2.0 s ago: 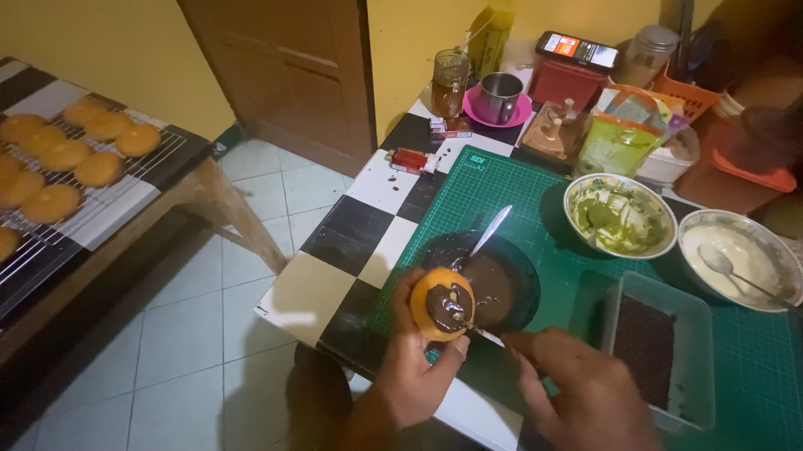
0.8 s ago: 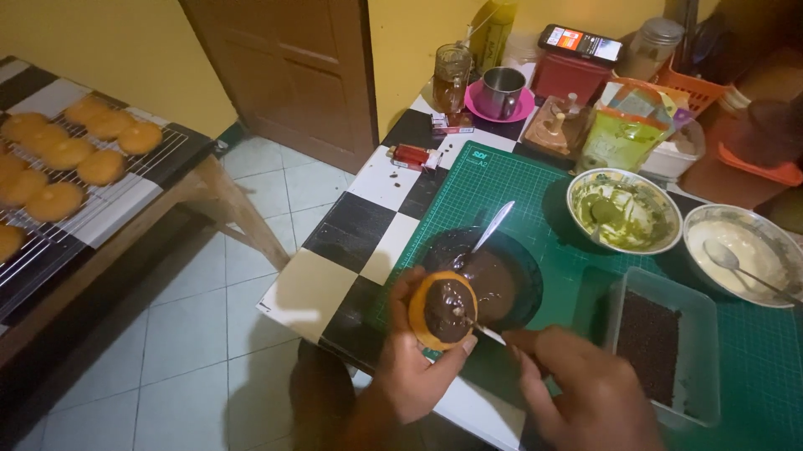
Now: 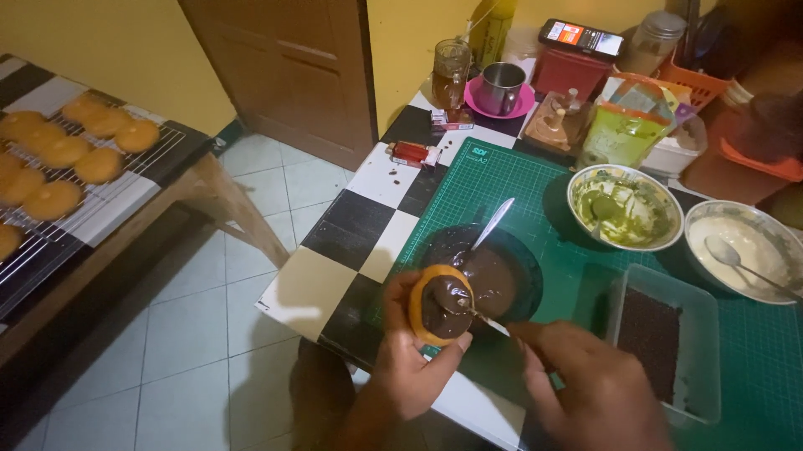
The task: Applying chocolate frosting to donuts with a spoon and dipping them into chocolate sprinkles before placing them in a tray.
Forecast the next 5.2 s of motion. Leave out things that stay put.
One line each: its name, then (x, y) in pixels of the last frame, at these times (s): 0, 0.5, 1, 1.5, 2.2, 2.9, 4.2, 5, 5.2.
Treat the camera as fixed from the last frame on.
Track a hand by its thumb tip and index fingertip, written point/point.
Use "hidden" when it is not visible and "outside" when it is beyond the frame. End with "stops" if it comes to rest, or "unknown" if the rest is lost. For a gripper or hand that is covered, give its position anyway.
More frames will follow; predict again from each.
small gold-toned metal spoon: (489, 322) (492, 321) (487, 331) (485, 333) (485, 341) (492, 329) (494, 335) stops
right hand: (526, 357)/(510, 334) (532, 354)/(516, 335) (527, 365)/(511, 346) (522, 367)/(507, 347) (521, 373)/(508, 353) (533, 368)/(516, 348) (535, 377)/(520, 355) (544, 373)/(525, 353) (544, 371)/(524, 351)

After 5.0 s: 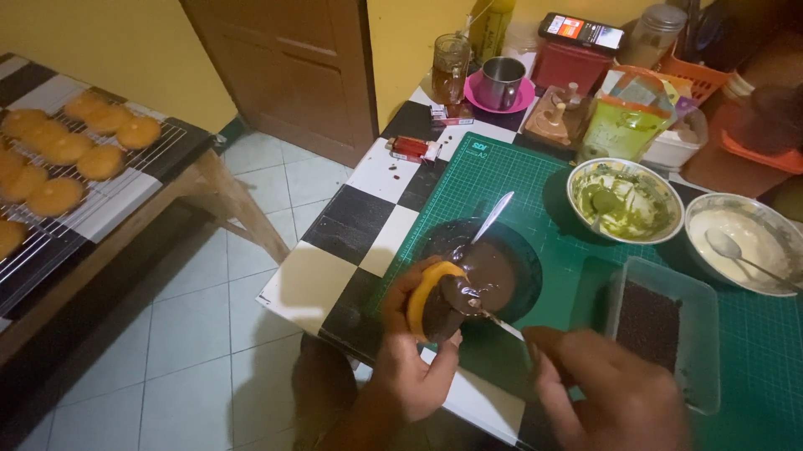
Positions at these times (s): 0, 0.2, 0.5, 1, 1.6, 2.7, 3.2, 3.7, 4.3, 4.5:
left hand: (456, 339)/(424, 270) (465, 333)/(420, 271) (472, 348)/(421, 274) (465, 342)/(426, 267) (471, 349)/(419, 276) (471, 341)/(415, 262) (463, 337)/(428, 260) (470, 344)/(411, 270) (477, 358)/(425, 276) (482, 357)/(420, 283)

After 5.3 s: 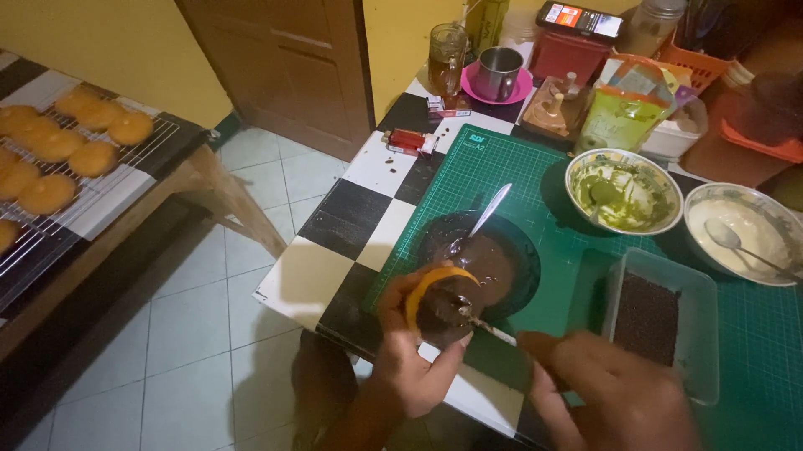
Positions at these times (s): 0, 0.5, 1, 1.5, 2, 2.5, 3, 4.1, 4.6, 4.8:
round donut: (443, 306) (443, 301) (439, 297) (443, 306) (462, 318) (494, 318) (502, 320) (555, 340) (697, 400) (701, 403)
small gold-toned metal spoon: (489, 330) (496, 330) (509, 328) (510, 285) (515, 291) stops
clear plastic tub of chocolate sprinkles: (660, 326) (660, 326) (660, 326) (660, 326) (660, 326) (683, 312) (675, 313) (649, 317) stops
left hand: (469, 333)/(419, 269) (477, 348)/(418, 271) (468, 341)/(416, 270) (476, 364)/(421, 269) (486, 368)/(445, 279) (528, 377)/(470, 274) (536, 376)/(481, 276) (576, 397)/(542, 296) outside/(685, 336) outside/(690, 339)
right hand: (529, 374)/(517, 350) (535, 378)/(521, 346) (552, 367)/(536, 347) (532, 305)/(531, 302) (703, 310)/(723, 297) (717, 332)/(690, 330) (722, 329)/(691, 318) (711, 350)/(690, 332) unknown

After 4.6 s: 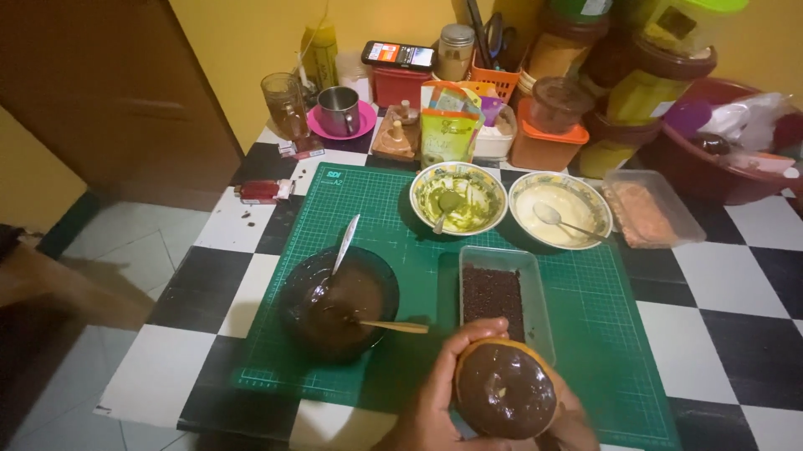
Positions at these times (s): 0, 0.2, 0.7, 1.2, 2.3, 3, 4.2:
round donut: (506, 390) (512, 390) (533, 318) (491, 297) stops
left hand: (518, 447)/(494, 330) (525, 447)/(500, 331) (436, 409)/(418, 332) (278, 374)/(268, 346) (269, 355)/(243, 330) (255, 360)/(246, 330) (263, 358)/(249, 329)

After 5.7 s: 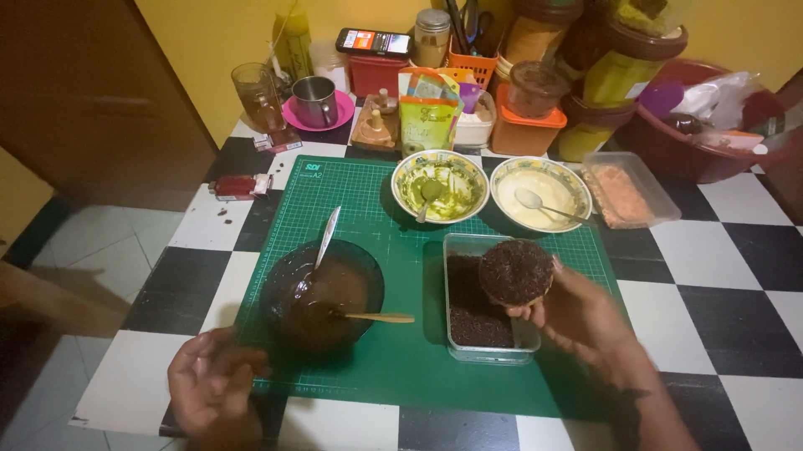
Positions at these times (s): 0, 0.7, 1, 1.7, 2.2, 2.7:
round donut: (516, 273) (522, 281) (521, 271) (598, 205) (655, 67) (608, 66)
left hand: (250, 369)/(212, 337) (249, 375)/(226, 327) (208, 376)/(188, 382) (583, 254)/(529, 193) outside (671, 31)/(556, 20)
right hand: (548, 262)/(510, 260) (556, 258)/(517, 262) (546, 233)/(507, 244) (595, 129)/(582, 176) (596, 55)/(597, 119) (649, 71)/(601, 87)

